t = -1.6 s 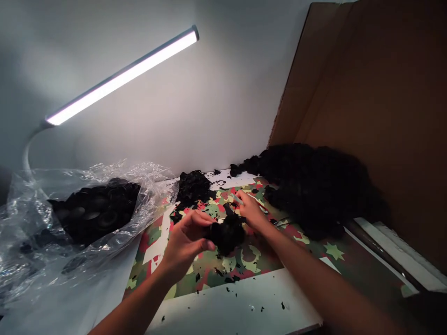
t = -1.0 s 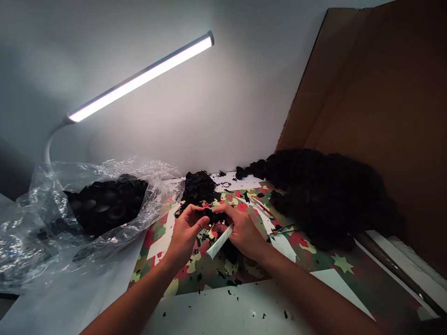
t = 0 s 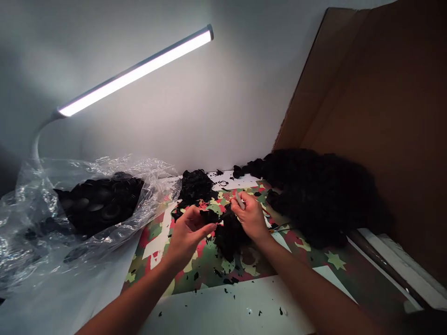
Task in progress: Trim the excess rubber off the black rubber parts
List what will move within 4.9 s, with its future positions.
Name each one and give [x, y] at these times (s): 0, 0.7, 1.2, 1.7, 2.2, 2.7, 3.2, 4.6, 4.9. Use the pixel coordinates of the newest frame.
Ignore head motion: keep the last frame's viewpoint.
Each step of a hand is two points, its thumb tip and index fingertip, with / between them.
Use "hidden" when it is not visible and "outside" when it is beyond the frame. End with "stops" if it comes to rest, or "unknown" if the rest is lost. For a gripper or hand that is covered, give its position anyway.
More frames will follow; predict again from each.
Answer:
white stick-shaped trimming tool: [241, 202] [240, 212] [225, 209] [267, 198] [265, 232] [244, 222] [261, 210] [240, 203] [233, 210]
round black rubber part: [210, 218] [209, 216] [215, 231] [208, 219] [206, 216] [211, 220] [209, 223] [217, 235] [212, 227]
left hand: [217, 226]/[208, 224] [214, 220]/[209, 207] [224, 238]/[219, 226] [209, 221]/[212, 208] [213, 221]/[209, 213] [215, 224]/[212, 215] [214, 225]/[211, 221] [229, 245]/[226, 241] [221, 233]/[219, 226]
right hand: [233, 200]/[234, 204] [219, 213]/[219, 212] [231, 211]/[228, 212] [246, 191]/[234, 204] [229, 210]/[224, 217] [218, 214]/[224, 229] [235, 201]/[223, 212] [231, 204]/[232, 208] [223, 205]/[223, 213]

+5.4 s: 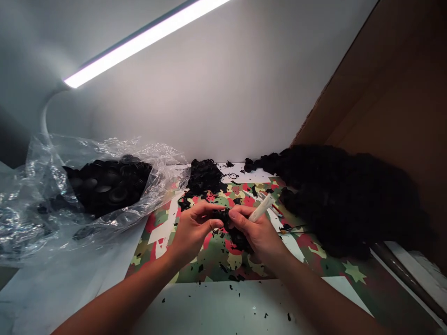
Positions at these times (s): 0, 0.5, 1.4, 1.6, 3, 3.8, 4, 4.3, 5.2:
white stick-shaped trimming tool: [260, 209] [272, 218] [276, 230] [275, 232] [267, 206] [261, 204] [262, 205] [263, 205] [255, 208]
round black rubber part: [222, 216] [223, 217] [222, 218] [222, 219] [223, 217] [221, 217] [222, 216] [212, 211] [218, 213]
left hand: [225, 220]/[223, 210] [223, 217]/[221, 215] [223, 219]/[222, 218] [223, 219]/[222, 217] [226, 220]/[221, 210] [224, 223]/[220, 211] [225, 221]/[222, 211] [213, 204]/[210, 209] [224, 219]/[220, 207]
right hand: [230, 210]/[230, 225] [254, 199]/[238, 217] [234, 223]/[242, 228] [234, 222]/[242, 229] [232, 210]/[234, 224] [230, 210]/[236, 223] [230, 211]/[234, 224] [242, 198]/[232, 211] [226, 212]/[227, 225]

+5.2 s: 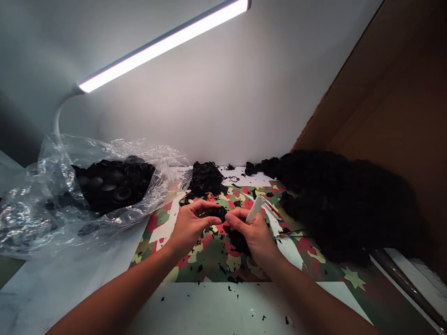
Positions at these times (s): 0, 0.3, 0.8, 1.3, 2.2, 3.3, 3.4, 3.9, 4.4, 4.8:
white stick-shaped trimming tool: [254, 209] [250, 209] [229, 241] [249, 206] [223, 238] [269, 191] [261, 197] [252, 206] [250, 206] [284, 206]
round black rubber part: [219, 214] [217, 215] [223, 222] [219, 220] [218, 225] [219, 231] [220, 228] [220, 221] [219, 218] hidden
left hand: [224, 220]/[220, 208] [222, 218]/[217, 215] [229, 225]/[221, 224] [229, 224]/[222, 223] [226, 230]/[224, 229] [230, 236]/[224, 236] [230, 236]/[225, 231] [227, 229]/[221, 217] [226, 227]/[223, 212] [170, 194]/[177, 197]
right hand: [226, 213]/[227, 226] [226, 212]/[227, 222] [239, 222]/[228, 226] [231, 209]/[232, 219] [236, 230]/[225, 230] [249, 197]/[250, 208] [249, 193]/[250, 206] [227, 215]/[233, 230] [232, 209]/[238, 227] [270, 193]/[252, 203]

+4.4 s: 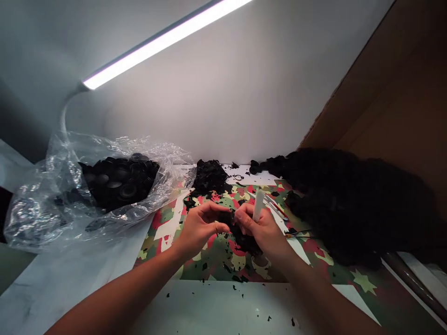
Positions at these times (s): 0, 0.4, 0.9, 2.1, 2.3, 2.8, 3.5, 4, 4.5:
white stick-shaped trimming tool: [258, 206] [293, 207] [279, 215] [263, 232] [260, 235] [254, 239] [269, 220] [277, 229] [271, 250]
left hand: [233, 227]/[230, 211] [176, 192]/[183, 195] [145, 165]/[139, 159] [225, 211]/[218, 209] [227, 214]/[221, 212] [230, 218]/[221, 219] [224, 211]/[216, 200] [226, 211]/[224, 199] [231, 220]/[230, 200]
right hand: [239, 208]/[245, 227] [279, 192]/[259, 203] [257, 196]/[250, 203] [234, 214]/[232, 219] [232, 215]/[231, 220] [235, 212]/[228, 213] [240, 207]/[238, 215] [242, 210]/[240, 217] [235, 221]/[233, 223]

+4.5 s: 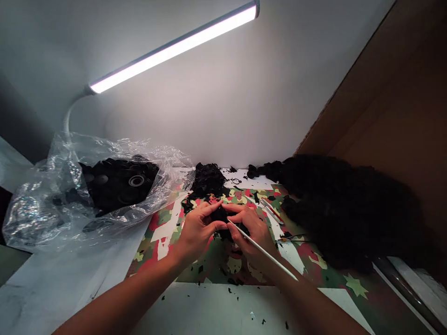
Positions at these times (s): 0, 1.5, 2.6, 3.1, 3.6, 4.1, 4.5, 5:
white stick-shaped trimming tool: [264, 251] [257, 253] [278, 236] [233, 250] [232, 247] [240, 248] [230, 244] [242, 229]
round black rubber part: [221, 217] [219, 218] [225, 217] [218, 219] [220, 222] [219, 220] [222, 225] [226, 230]
left hand: [227, 222]/[226, 202] [227, 224]/[223, 214] [225, 222]/[219, 207] [223, 224]/[227, 213] [228, 223]/[223, 221] [229, 226]/[218, 223] [232, 231]/[218, 231] [232, 234]/[218, 239]
right hand: [230, 223]/[229, 225] [228, 226]/[226, 229] [248, 203]/[239, 201] [229, 220]/[222, 222] [229, 218]/[228, 226] [223, 221]/[222, 219] [233, 226]/[233, 227] [244, 213]/[243, 214]

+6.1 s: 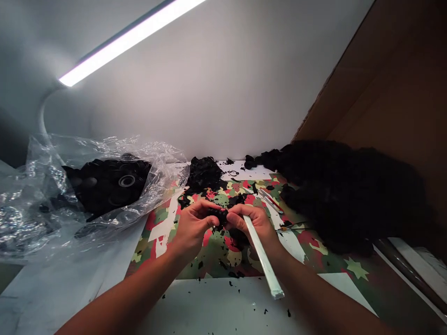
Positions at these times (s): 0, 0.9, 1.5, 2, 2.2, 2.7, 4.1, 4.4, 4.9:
white stick-shaped trimming tool: [263, 256] [256, 245] [284, 247] [244, 209] [273, 207] [269, 232] [272, 205] [269, 206] [258, 240]
round black rubber part: [220, 216] [223, 212] [220, 207] [213, 203] [211, 201] [218, 206] [225, 214] [217, 208] [221, 214]
left hand: [223, 219]/[218, 208] [221, 212]/[219, 206] [215, 208]/[211, 203] [209, 201]/[206, 200] [206, 199]/[203, 198] [218, 208]/[213, 204] [222, 217]/[219, 211] [213, 205]/[214, 203] [224, 220]/[217, 198]
right hand: [226, 213]/[224, 222] [234, 204]/[230, 208] [236, 211]/[229, 206] [231, 210]/[236, 238] [246, 201]/[232, 220] [231, 213]/[230, 215] [255, 188]/[252, 192] [246, 197]/[251, 206] [228, 207]/[228, 220]

